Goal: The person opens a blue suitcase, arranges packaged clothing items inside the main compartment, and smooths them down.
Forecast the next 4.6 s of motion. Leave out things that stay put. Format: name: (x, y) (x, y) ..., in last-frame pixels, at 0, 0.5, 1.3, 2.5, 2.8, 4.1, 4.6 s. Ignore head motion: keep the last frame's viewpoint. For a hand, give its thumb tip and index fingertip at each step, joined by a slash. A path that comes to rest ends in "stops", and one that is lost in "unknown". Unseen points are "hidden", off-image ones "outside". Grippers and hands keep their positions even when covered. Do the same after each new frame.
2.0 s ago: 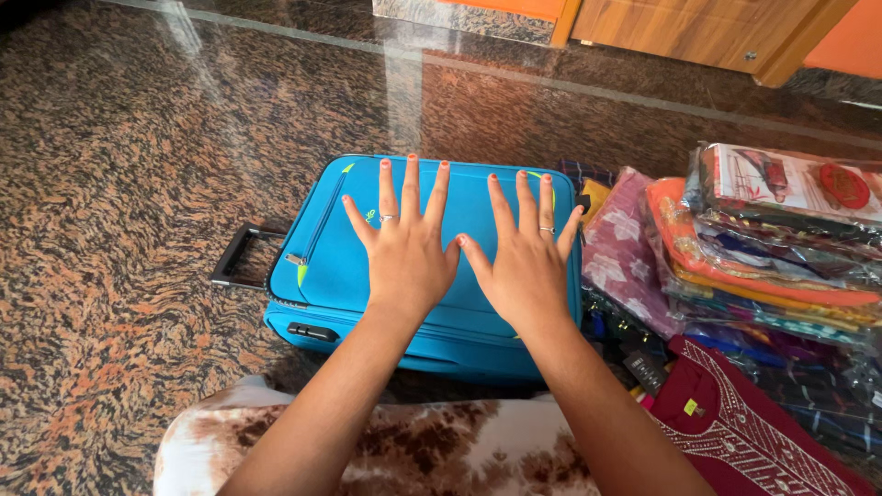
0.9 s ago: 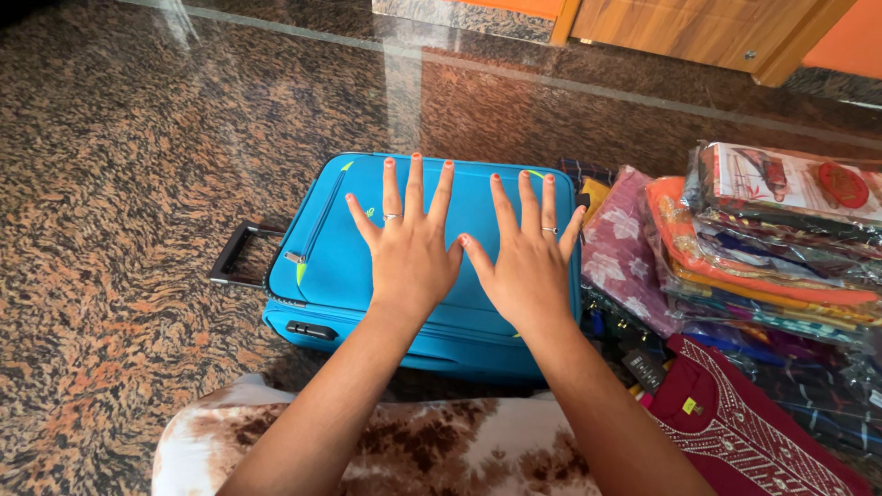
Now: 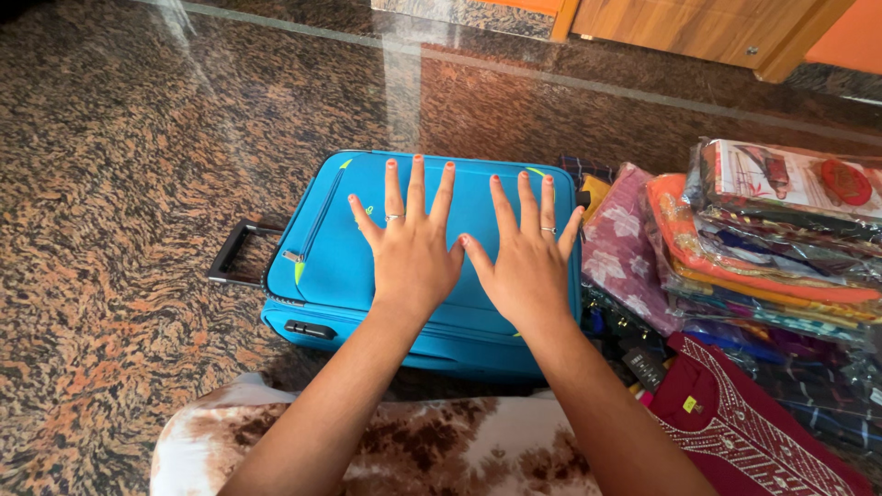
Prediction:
left hand: (460, 240)/(446, 167) (438, 271)/(418, 205) (433, 277)/(409, 240) (432, 305)/(408, 269) stops
right hand: (465, 241)/(498, 180) (475, 264)/(504, 214) (490, 263)/(515, 227) (507, 254)/(539, 211) (515, 215)/(543, 181) (585, 235)/(581, 230) (595, 252)/(592, 249)

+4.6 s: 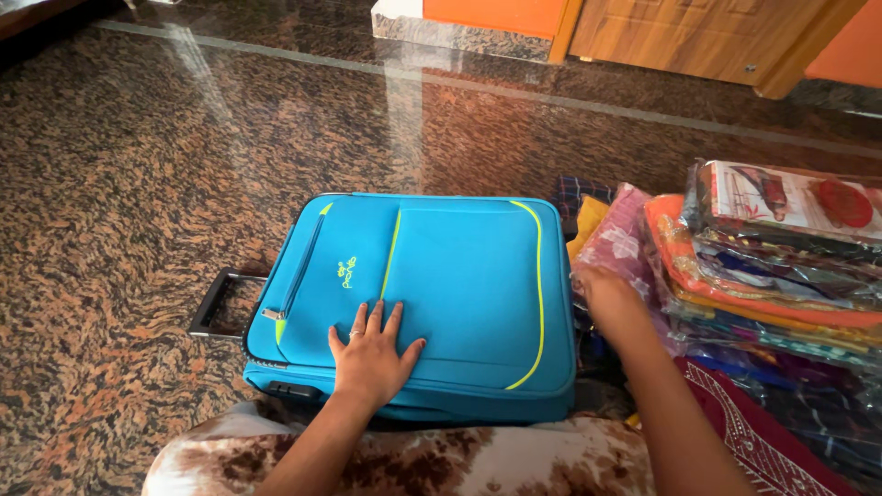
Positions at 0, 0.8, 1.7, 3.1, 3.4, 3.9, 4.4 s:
left hand: (418, 342)/(396, 304) (419, 342)/(396, 303) (419, 343)/(396, 304) (477, 409)/(469, 330) (480, 400)/(470, 328) (485, 406)/(456, 412) (476, 415)/(464, 411)
right hand: (586, 283)/(583, 280) (579, 306)/(578, 300) (589, 325)/(589, 329) (574, 407)/(579, 415) (549, 418)/(553, 426) (475, 423)/(484, 420) (474, 444)/(485, 427)

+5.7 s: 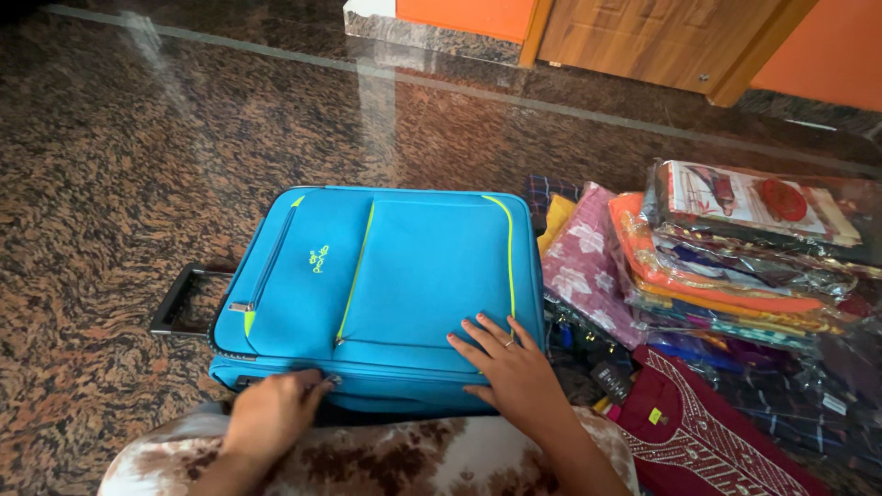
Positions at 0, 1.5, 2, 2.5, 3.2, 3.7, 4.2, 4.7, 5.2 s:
blue suitcase: (387, 292) (389, 291) (388, 290) (390, 289) (390, 290) (386, 296) (360, 258) (327, 225) (343, 226)
left hand: (327, 386)/(315, 390) (233, 372)/(227, 376) (208, 360)/(195, 363) (215, 304)/(199, 308) (216, 286)/(218, 289) (219, 287)/(222, 303) (179, 172)/(201, 185) (180, 53)/(201, 74) (295, 73)/(296, 88)
right hand: (466, 392)/(450, 336) (441, 326)/(450, 283) (442, 327)/(449, 285) (444, 327)/(445, 290) (464, 304)/(476, 275) (497, 292)/(544, 269) (509, 293)/(550, 275) (465, 317)/(495, 309) (432, 312)/(465, 287)

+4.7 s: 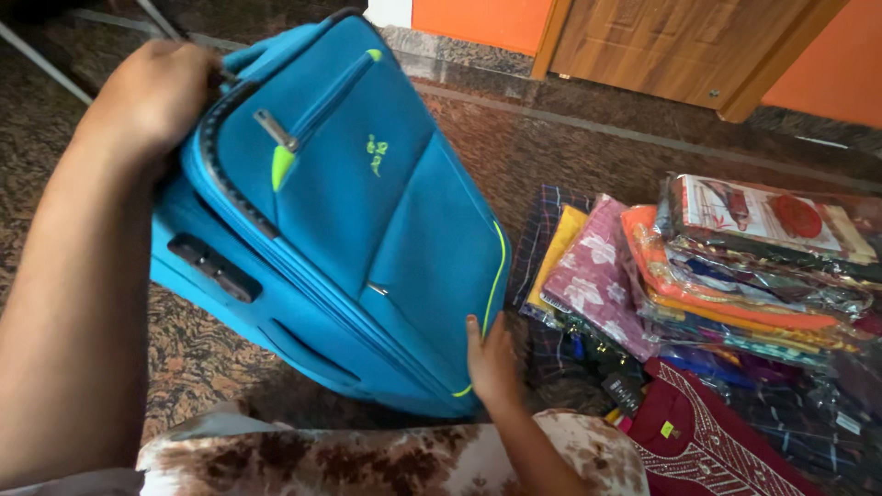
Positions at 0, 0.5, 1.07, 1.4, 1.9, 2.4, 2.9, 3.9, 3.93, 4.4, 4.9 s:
blue suitcase: (338, 227) (356, 227) (352, 237) (349, 237) (363, 233) (369, 232) (366, 232) (367, 235) (368, 235) (367, 235) (355, 227)
left hand: (201, 59)/(220, 80) (313, 78)/(313, 93) (349, 111)/(330, 115) (310, 101)/(304, 109) (389, 233)/(389, 148) (394, 233)/(401, 152) (389, 237)/(404, 152) (494, 374)/(504, 220) (498, 384)/(506, 230) (480, 433)/(471, 345) (242, 232)/(220, 229)
right hand: (471, 321)/(501, 313) (439, 314)/(472, 290) (348, 159)/(361, 112) (341, 134)/(349, 131) (495, 89)/(488, 94) (540, 132)/(540, 141) (534, 144)/(533, 151) (541, 149)/(526, 156) (540, 147)/(526, 155) (534, 143)/(523, 154) (530, 155)/(517, 155)

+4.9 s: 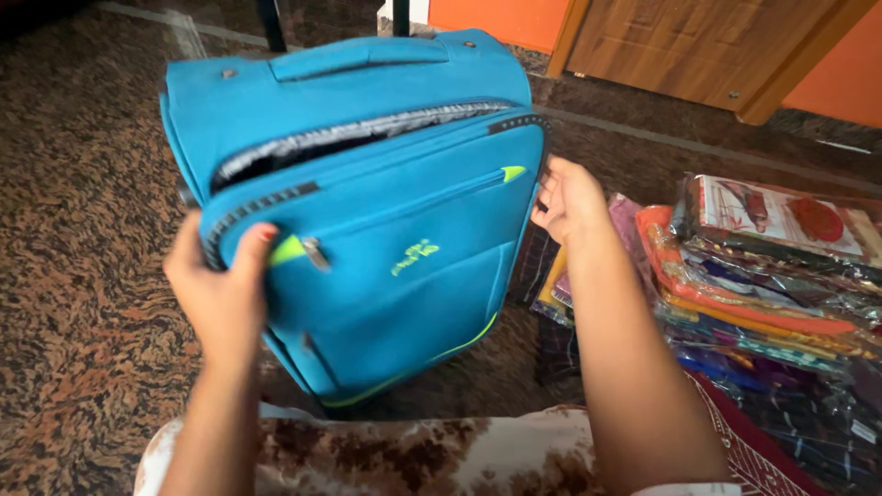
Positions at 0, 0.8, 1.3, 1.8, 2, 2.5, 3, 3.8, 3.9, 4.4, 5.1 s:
blue suitcase: (375, 223) (367, 199) (369, 202) (397, 198) (411, 197) (418, 205) (416, 200) (429, 195) (429, 194) (442, 202) (437, 201)
left hand: (269, 225)/(247, 221) (207, 115)/(221, 124) (211, 164)/(230, 179) (270, 198)/(276, 200) (292, 212)/(293, 209) (334, 253)/(321, 245) (524, 395)/(481, 322) (356, 225)/(281, 182) (357, 230)/(283, 185) (419, 282)/(334, 246) (444, 275)/(340, 248)
right hand: (547, 156)/(535, 156) (525, 208)/(517, 213) (527, 205)/(516, 212) (545, 182)/(536, 184) (542, 185)/(544, 175) (517, 191)/(553, 165) (561, 224)/(549, 189) (581, 293)/(604, 195) (594, 279)/(612, 185) (617, 250)/(624, 168) (520, 318)/(575, 286)

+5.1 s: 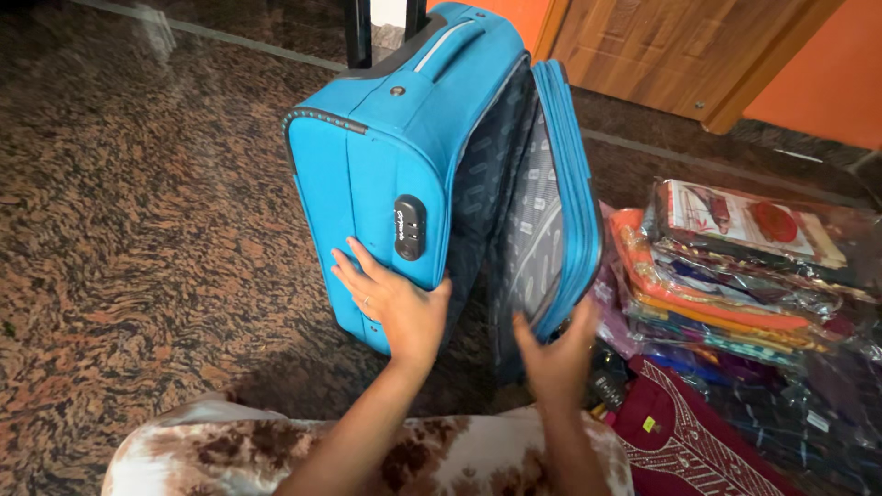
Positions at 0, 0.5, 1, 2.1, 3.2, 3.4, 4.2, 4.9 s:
blue suitcase: (441, 200) (445, 201) (440, 207) (442, 218) (443, 216) (452, 214) (451, 273) (425, 283)
left hand: (446, 272)/(345, 242) (415, 280)/(322, 228) (374, 274)/(295, 210) (320, 261)/(292, 187) (340, 274)/(283, 224) (347, 269)/(301, 227) (326, 271)/(332, 279) (336, 265)/(315, 233)
right hand: (519, 315)/(573, 285) (539, 351)/(552, 356) (568, 342)/(571, 338) (646, 325)/(696, 328) (619, 324)/(650, 312) (504, 343)/(517, 324) (601, 315)/(596, 313) (531, 298)/(573, 283)

